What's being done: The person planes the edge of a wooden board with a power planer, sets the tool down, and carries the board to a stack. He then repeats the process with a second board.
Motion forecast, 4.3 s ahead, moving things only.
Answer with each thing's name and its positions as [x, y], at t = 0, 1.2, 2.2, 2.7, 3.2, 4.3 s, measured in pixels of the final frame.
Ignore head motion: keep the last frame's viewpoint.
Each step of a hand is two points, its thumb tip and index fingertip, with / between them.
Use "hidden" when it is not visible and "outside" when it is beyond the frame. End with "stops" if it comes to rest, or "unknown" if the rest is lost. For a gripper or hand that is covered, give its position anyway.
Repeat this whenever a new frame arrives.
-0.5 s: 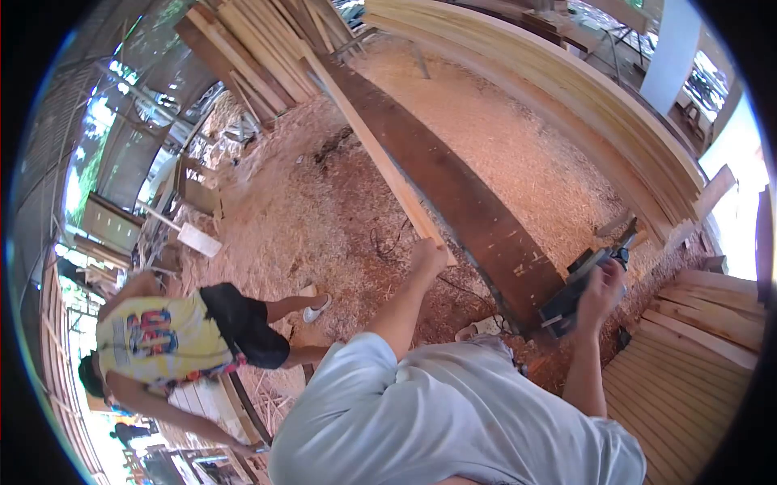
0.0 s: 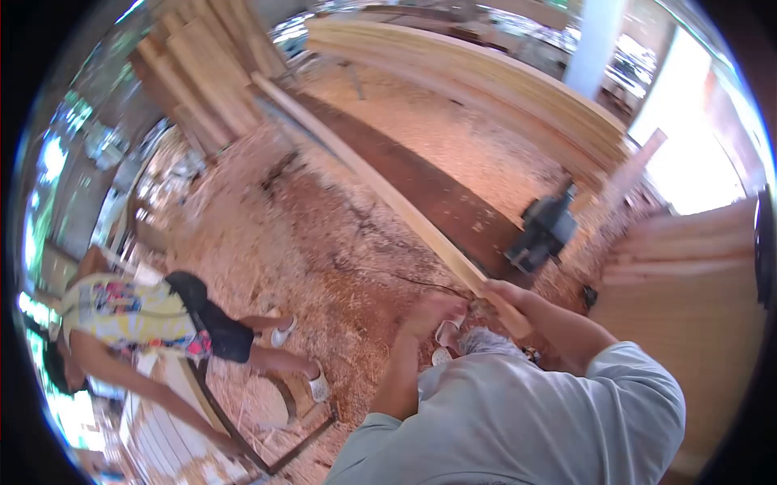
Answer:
long pale wooden board: [386, 196] [681, 157] [720, 163] [734, 167] hidden hidden
left hand: [455, 298]/[455, 301] [692, 82]/[689, 78] [730, 162]/[728, 151] [729, 184]/[726, 176] [685, 241]/[681, 242] unknown
right hand: [481, 288]/[471, 299] [667, 300]/[669, 299] unknown

